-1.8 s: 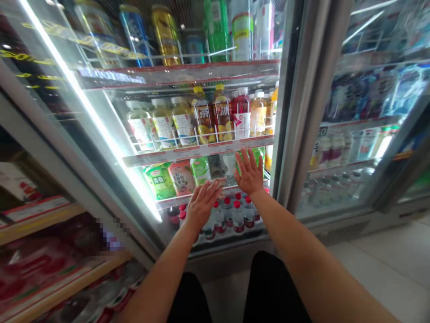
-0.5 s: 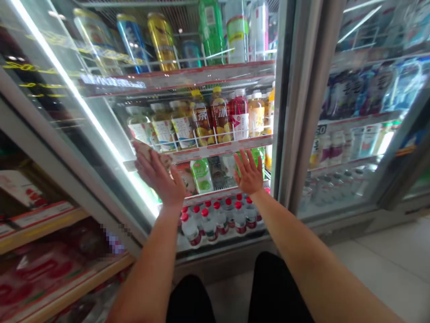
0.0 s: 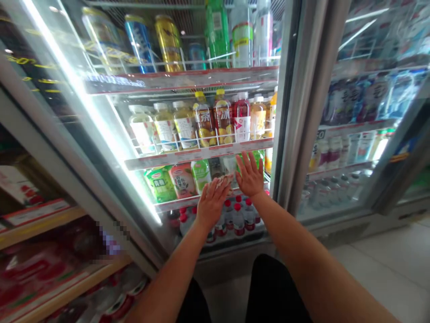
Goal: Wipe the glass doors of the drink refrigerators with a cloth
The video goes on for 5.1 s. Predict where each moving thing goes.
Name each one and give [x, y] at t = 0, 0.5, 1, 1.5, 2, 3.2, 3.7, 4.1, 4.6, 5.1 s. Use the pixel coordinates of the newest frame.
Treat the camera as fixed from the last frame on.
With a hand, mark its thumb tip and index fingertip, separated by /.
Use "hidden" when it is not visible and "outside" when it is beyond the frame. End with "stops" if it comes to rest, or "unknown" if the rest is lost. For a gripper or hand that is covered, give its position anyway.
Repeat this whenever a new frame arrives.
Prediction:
beige cleaning cloth: [223, 183] [231, 178] [227, 182] [226, 182] [226, 182] [182, 171] [217, 207] [182, 161] [175, 184] [215, 204]
left hand: [220, 197]/[231, 185] [229, 187]/[232, 173] [264, 215]/[273, 209] [268, 220]/[274, 217] [262, 216]/[265, 204] [187, 186]/[181, 172] [212, 216]/[218, 204] [190, 179]/[185, 163] [175, 195]/[175, 182] [209, 212]/[217, 203]
right hand: [236, 172]/[235, 157] [231, 177]/[236, 157] [229, 178]/[234, 157] [230, 178]/[235, 157] [229, 178]/[235, 157] [235, 174]/[237, 157] stops

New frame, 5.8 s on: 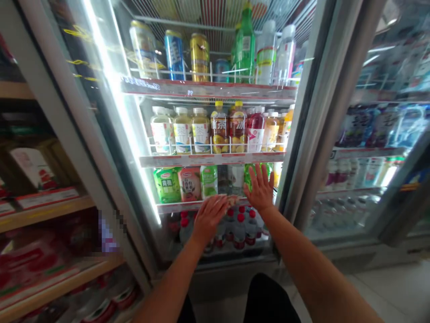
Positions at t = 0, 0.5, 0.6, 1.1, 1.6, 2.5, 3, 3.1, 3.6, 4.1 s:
beige cleaning cloth: [226, 202] [207, 169] [227, 185] [182, 178] [211, 193] [219, 186] [227, 166] [229, 165] [253, 151] [250, 156]
left hand: [220, 210]/[230, 202] [206, 184]/[210, 171] [222, 198]/[231, 188] [183, 193]/[184, 177] [213, 207]/[198, 189] [191, 203]/[186, 190] [191, 203]/[185, 190] [190, 202]/[184, 189] [203, 145]/[200, 124] [203, 147]/[200, 125]
right hand: [245, 183]/[250, 167] [245, 183]/[251, 168] [245, 183]/[251, 168] [247, 182]/[250, 167] [212, 216]/[199, 205] [223, 200]/[210, 194] [230, 183]/[218, 172] [231, 184]/[220, 172] [255, 166]/[246, 155] [247, 173]/[241, 159]

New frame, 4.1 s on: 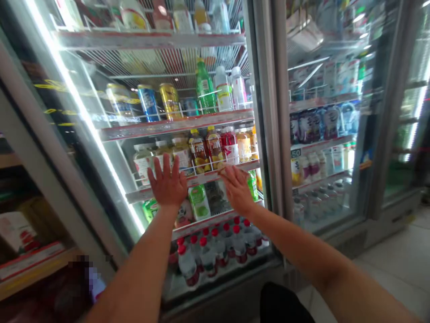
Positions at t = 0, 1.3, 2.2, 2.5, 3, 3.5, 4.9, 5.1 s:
beige cleaning cloth: [227, 171] [214, 119] [198, 137] [213, 121] [200, 140] [198, 141] [211, 131] [197, 147]
left hand: [185, 173]/[177, 156] [184, 172]/[178, 156] [173, 135]/[160, 115] [176, 135]/[164, 116] stops
right hand: [228, 186]/[220, 175] [211, 133]/[203, 119] [204, 152]/[191, 144] [213, 138]/[205, 126] [206, 153]/[192, 145] [205, 157]/[190, 149] [209, 149]/[200, 136] [204, 160]/[191, 154]

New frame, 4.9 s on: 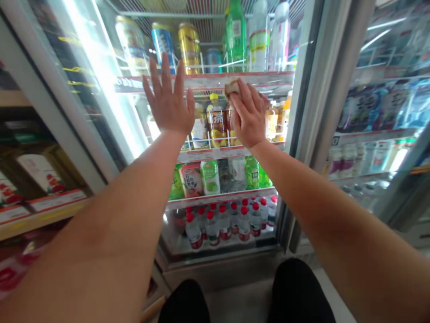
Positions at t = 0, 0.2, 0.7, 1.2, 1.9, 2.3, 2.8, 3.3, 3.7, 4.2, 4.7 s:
beige cleaning cloth: [237, 91] [217, 111] [244, 90] [230, 99] [216, 121] [243, 65] [223, 100] [217, 107] [216, 111] [218, 114] [220, 113]
right hand: [231, 115]/[222, 97] [223, 129]/[209, 119] [239, 113]/[231, 94] [230, 121]/[220, 106] [222, 141]/[206, 134] [237, 91]/[231, 71] [226, 120]/[215, 108] [225, 126]/[211, 118] [226, 126]/[210, 117] [226, 128]/[212, 120] [229, 126]/[209, 118]

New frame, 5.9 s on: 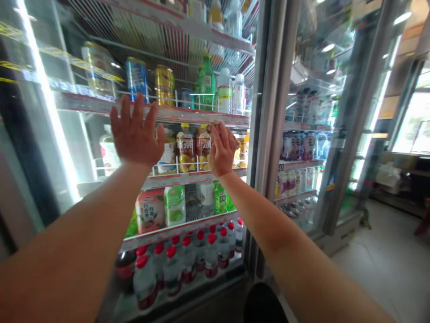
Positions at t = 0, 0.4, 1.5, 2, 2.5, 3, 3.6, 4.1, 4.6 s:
beige cleaning cloth: [218, 131] [219, 131] [195, 155] [215, 133] [245, 130] [212, 152] [223, 128] [199, 141] [189, 159]
right hand: [215, 145]/[209, 124] [216, 146]/[201, 133] [204, 163]/[186, 161] [217, 145]/[201, 132] [243, 146]/[240, 126] [221, 159]/[205, 149] [224, 145]/[212, 128] [205, 156]/[188, 146] [200, 167]/[180, 162]

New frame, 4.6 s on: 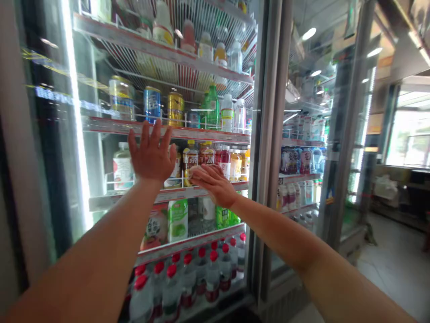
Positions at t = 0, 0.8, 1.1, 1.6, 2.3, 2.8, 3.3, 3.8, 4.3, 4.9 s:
beige cleaning cloth: [198, 174] [212, 163] [229, 146] [216, 148] [188, 146] [193, 160] [202, 156] [214, 184] [210, 187] [195, 150]
right hand: [207, 181]/[190, 177] [217, 174]/[204, 161] [227, 159]/[222, 141] [215, 160]/[205, 147] [186, 147]/[190, 128] [221, 161]/[221, 145] [222, 161]/[222, 147] stops

